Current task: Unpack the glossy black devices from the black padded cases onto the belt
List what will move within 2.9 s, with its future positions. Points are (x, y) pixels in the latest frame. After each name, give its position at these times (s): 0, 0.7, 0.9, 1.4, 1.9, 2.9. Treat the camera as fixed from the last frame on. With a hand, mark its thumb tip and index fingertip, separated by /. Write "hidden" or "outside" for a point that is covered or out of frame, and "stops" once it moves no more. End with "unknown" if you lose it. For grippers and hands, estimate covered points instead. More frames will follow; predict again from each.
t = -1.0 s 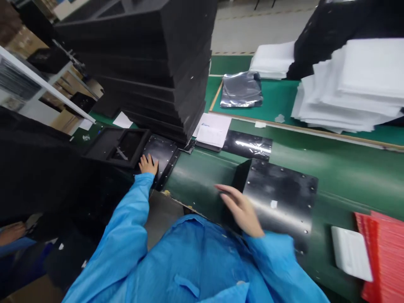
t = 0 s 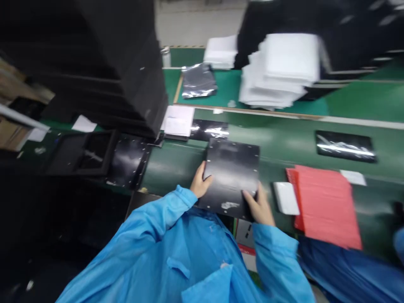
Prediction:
black case lid with white scribble: (231, 178) (225, 176) (225, 175) (226, 176) (227, 163) (192, 167)
black case base holding glossy device: hidden hidden hidden hidden (267, 183) (233, 180)
small gray pry tool: hidden (260, 184) (273, 189) (265, 187) (258, 182) hidden
left hand: (212, 176)/(206, 161) (261, 202)/(252, 179) (263, 202)/(250, 178) (266, 212)/(250, 179) (254, 205)/(244, 167) (198, 175)/(186, 159)
right hand: (247, 192)/(248, 182) (262, 192)/(267, 184) (275, 196)/(277, 183) (279, 194)/(276, 186) (260, 185)/(261, 175) (255, 173)/(256, 183)

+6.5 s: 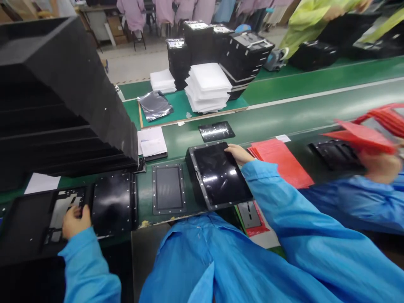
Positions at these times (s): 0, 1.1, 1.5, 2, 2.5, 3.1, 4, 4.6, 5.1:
black case lid with white scribble: (169, 188) (169, 188) (169, 188) (169, 188) (169, 188) (188, 180) (223, 172) stops
black case base holding glossy device: (220, 174) (218, 183) (220, 176) (221, 176) (218, 174) (225, 173) hidden hidden hidden
plain black case lid: (112, 203) (112, 203) (112, 203) (112, 203) (112, 203) (112, 203) (112, 203) (124, 204) (191, 187)
left hand: (87, 204)/(83, 204) (194, 151)/(190, 148) (235, 207)/(232, 199) (234, 212)/(232, 210) (167, 198)/(157, 189) (197, 189)/(190, 182) (214, 213)/(200, 188) (120, 218)/(104, 222) (170, 193)/(162, 186)
right hand: (221, 148)/(218, 150) (220, 146)/(215, 144) (220, 147)/(217, 141) (210, 156)/(203, 157) (230, 204)/(217, 192) (229, 200)/(214, 186) (234, 174)/(234, 161) (140, 204)/(143, 201) (213, 198)/(212, 196)

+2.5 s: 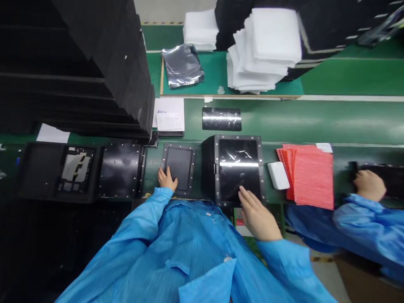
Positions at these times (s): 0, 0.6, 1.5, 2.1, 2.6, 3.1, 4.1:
black case lid with white scribble: (178, 168) (206, 170) (245, 169) (245, 168) (245, 168) hidden hidden
black case base holding glossy device: (239, 170) (253, 174) hidden hidden hidden hidden hidden
plain black case lid: (120, 170) (120, 170) (120, 170) (132, 174) (206, 178) (239, 168) (259, 164)
small gray pry tool: hidden (261, 173) (261, 173) (261, 173) (261, 173) (261, 173) (271, 165)
left hand: (174, 178)/(166, 166) (214, 183)/(206, 172) (222, 207)/(213, 180) (126, 185)/(111, 185) (181, 178)/(173, 167) (225, 162)/(212, 150) (286, 194)/(279, 160)
right hand: (243, 205)/(232, 188) (249, 206)/(234, 184) (260, 176)/(264, 160) (147, 179)/(150, 175) (229, 198)/(226, 192) (272, 185)/(262, 171) (268, 170)/(259, 165)

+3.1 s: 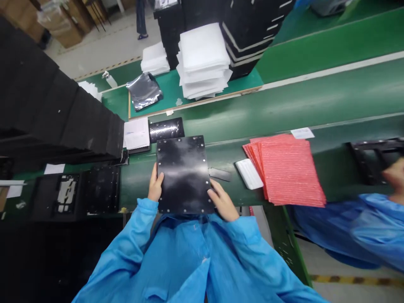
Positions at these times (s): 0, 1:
small gray pry tool: (220, 174) (213, 167)
left hand: (160, 171)/(156, 162) (205, 196)/(193, 164)
right hand: (207, 188)/(207, 175) (213, 173)/(207, 169)

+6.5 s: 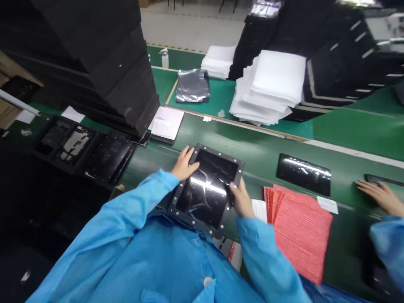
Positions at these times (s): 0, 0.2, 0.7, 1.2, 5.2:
plain black case lid: hidden hidden (180, 170) (176, 164) (217, 193)
left hand: (195, 167)/(193, 151) (200, 149)/(200, 143) (193, 226)/(197, 219) (181, 198)/(181, 179) (209, 197)/(202, 171)
right hand: (233, 176)/(234, 166) (235, 159)/(234, 156) (227, 162)/(226, 156) (213, 165)/(209, 160) (236, 197)/(230, 187)

